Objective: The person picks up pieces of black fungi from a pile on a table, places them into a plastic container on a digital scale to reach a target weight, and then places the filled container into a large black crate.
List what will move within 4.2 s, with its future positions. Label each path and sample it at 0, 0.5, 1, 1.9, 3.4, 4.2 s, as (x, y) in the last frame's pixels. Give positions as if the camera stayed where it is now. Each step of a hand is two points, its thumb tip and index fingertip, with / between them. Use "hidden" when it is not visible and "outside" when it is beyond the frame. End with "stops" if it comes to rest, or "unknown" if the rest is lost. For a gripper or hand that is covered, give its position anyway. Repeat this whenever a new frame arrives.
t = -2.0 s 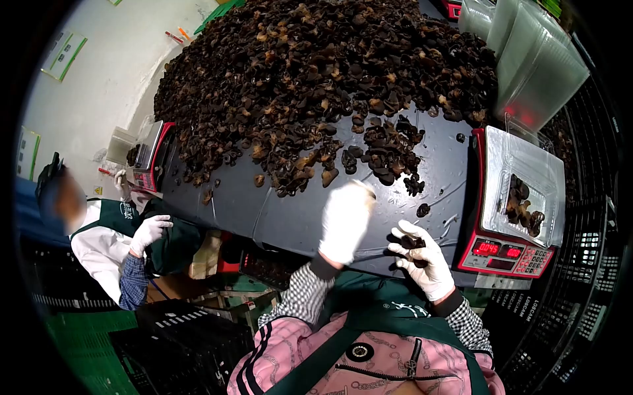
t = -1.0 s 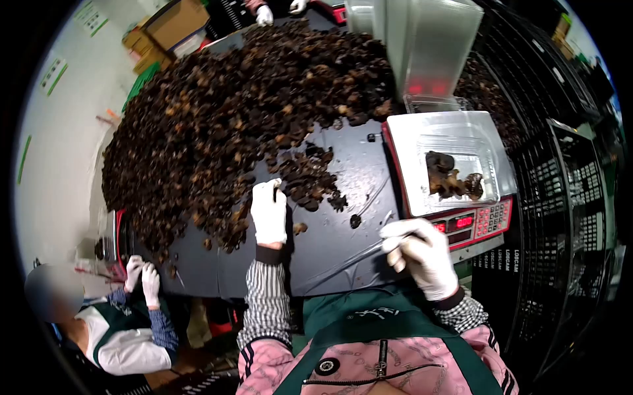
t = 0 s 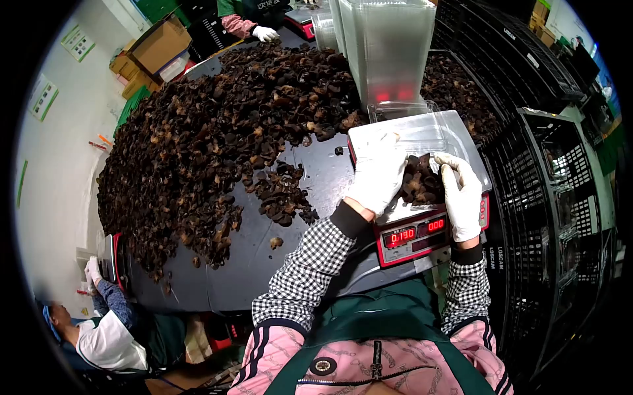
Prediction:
handful of black fungi: hidden hidden hidden (343, 275) (328, 291) (335, 289)
left hand: (401, 162)/(405, 154) (309, 275)/(314, 271) (267, 265)/(266, 256) (314, 243)/(305, 222) (270, 208)/(247, 196) (223, 252)/(209, 240)
right hand: (445, 167)/(441, 157) (432, 196)/(421, 188) (324, 240)/(320, 226) (339, 268)/(328, 272) (324, 278)/(315, 289) (330, 284)/(313, 276)

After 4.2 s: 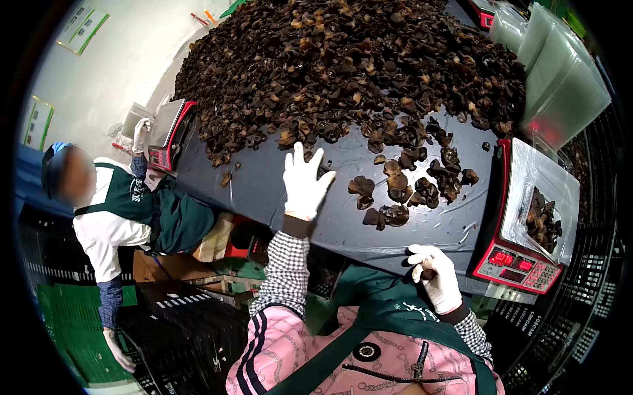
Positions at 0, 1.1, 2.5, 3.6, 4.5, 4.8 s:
handful of black fungi: (427, 274) (417, 276) (433, 206) (437, 201) (559, 220) hidden
handful of black fungi: (381, 202) (381, 202) (406, 199) (391, 178) (466, 181) (565, 208)
left hand: (328, 174)/(320, 153) (403, 264)/(413, 235) (409, 209)/(405, 184) (395, 178)/(391, 173) (484, 183)/(484, 173) (568, 221)/(575, 201)
right hand: (426, 266)/(414, 249) (418, 259)/(406, 247) (428, 197)/(430, 179) (434, 202)/(442, 190) (581, 224)/(586, 215) (577, 211)/(575, 199)

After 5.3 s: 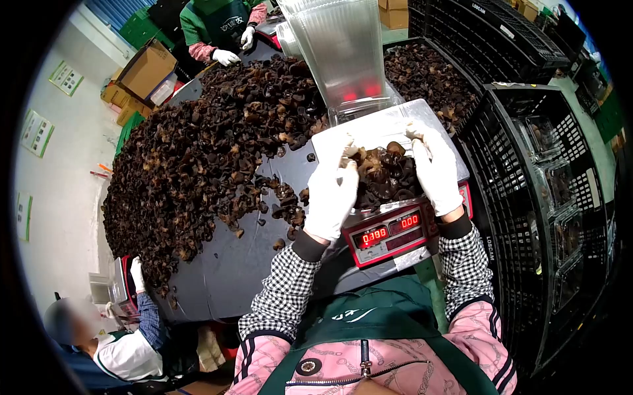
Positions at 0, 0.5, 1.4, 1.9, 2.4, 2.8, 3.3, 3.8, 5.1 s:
light brown fungus piece: hidden (359, 157) (364, 146) (350, 140) (306, 195) (263, 263) hidden hidden hidden
handful of black fungi: hidden hidden hidden hidden hidden hidden hidden (279, 208) (319, 257)
small round fungus piece: hidden hidden hidden hidden hidden hidden (288, 234) (303, 234) (311, 235)
left hand: (351, 168)/(348, 141) (306, 165)/(310, 152) (359, 142)/(361, 136) (340, 128)/(346, 122) (276, 167)/(313, 157) (273, 264)/(281, 246) (254, 325)/(248, 318) (303, 254)/(305, 243) (284, 204)/(278, 190)
right hand: (413, 144)/(407, 129) (402, 165)/(401, 157) (394, 178)/(400, 150) (395, 177)/(399, 148) (363, 210)/(358, 188) (323, 273)/(309, 265) (311, 272)/(303, 263) (326, 242)/(309, 249) (331, 241)/(311, 246)

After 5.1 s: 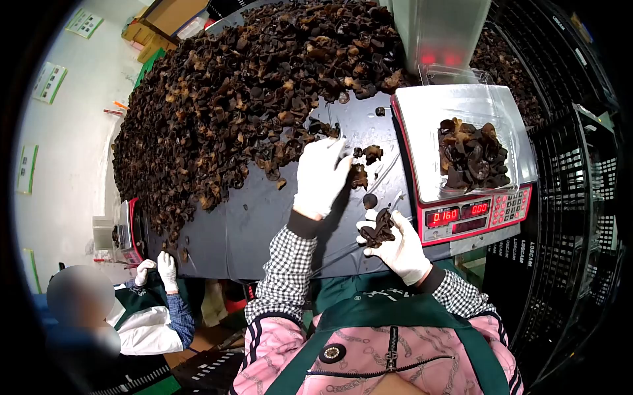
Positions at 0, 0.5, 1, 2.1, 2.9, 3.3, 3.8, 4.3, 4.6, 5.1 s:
handful of black fungi: (378, 229) (382, 243) (526, 206) (501, 164) hidden hidden hidden hidden hidden hidden
small clump of black fungi: (372, 154) (356, 154) (478, 141) hidden hidden hidden hidden hidden hidden hidden
dark lobed fungus piece: hidden hidden hidden hidden hidden hidden hidden (505, 160) (526, 166) (312, 229)
left hand: (349, 160)/(344, 142) (358, 160)/(362, 140) (485, 147)/(485, 121) (407, 152)/(406, 127) (498, 178)/(504, 157) (484, 151)/(504, 147) (401, 141)/(414, 125) (370, 161)/(378, 147) (378, 184)/(387, 165) (319, 229)/(310, 209)
right hand: (394, 212)/(369, 213) (378, 245)/(369, 237) (512, 208)/(519, 185) (506, 186)/(526, 152) (500, 191)/(510, 180) (501, 192)/(510, 179) (498, 182)/(510, 157) (495, 178)/(501, 157) (535, 180)/(547, 164) (405, 272)/(400, 255)

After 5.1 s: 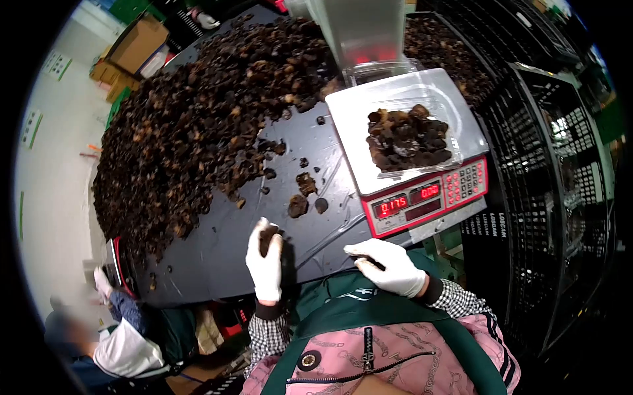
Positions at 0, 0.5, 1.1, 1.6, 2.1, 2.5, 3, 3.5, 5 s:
dark lobed fungus piece: (269, 238) (253, 222) stops
brown fungus piece: (298, 205) (298, 204) (409, 121) (445, 128) hidden hidden hidden hidden hidden
small round fungus piece: (321, 205) (321, 205) hidden hidden hidden (329, 197) (409, 172) hidden hidden
left hand: (276, 237)/(265, 221) (305, 209)/(299, 200) (389, 129)/(391, 114) (442, 121)/(448, 112) (306, 155)/(308, 147) (331, 199)/(333, 191) (370, 91)/(369, 80) (344, 83)/(329, 68) (255, 249)/(255, 244)
right hand: (360, 264)/(350, 248) (356, 256)/(348, 247) (371, 251)/(364, 242) (391, 251)/(386, 240) (405, 252)/(400, 249) (390, 253)/(384, 247) (411, 246)/(404, 241) (435, 240)/(433, 236) (412, 253)/(409, 253)

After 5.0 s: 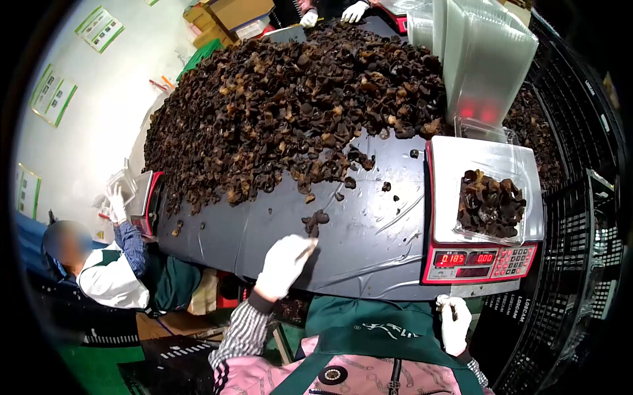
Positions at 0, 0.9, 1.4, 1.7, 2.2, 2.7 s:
left hand: (312, 249)/(314, 244) (454, 144)/(454, 128) (476, 108)/(466, 90) (468, 220)/(484, 209) (456, 222)/(459, 197) (429, 191)/(417, 172)
right hand: (445, 306)/(443, 305) (465, 315)/(464, 312) (520, 277)/(525, 259) (533, 237)/(520, 233) (521, 240)/(517, 238) (540, 257)/(535, 244)

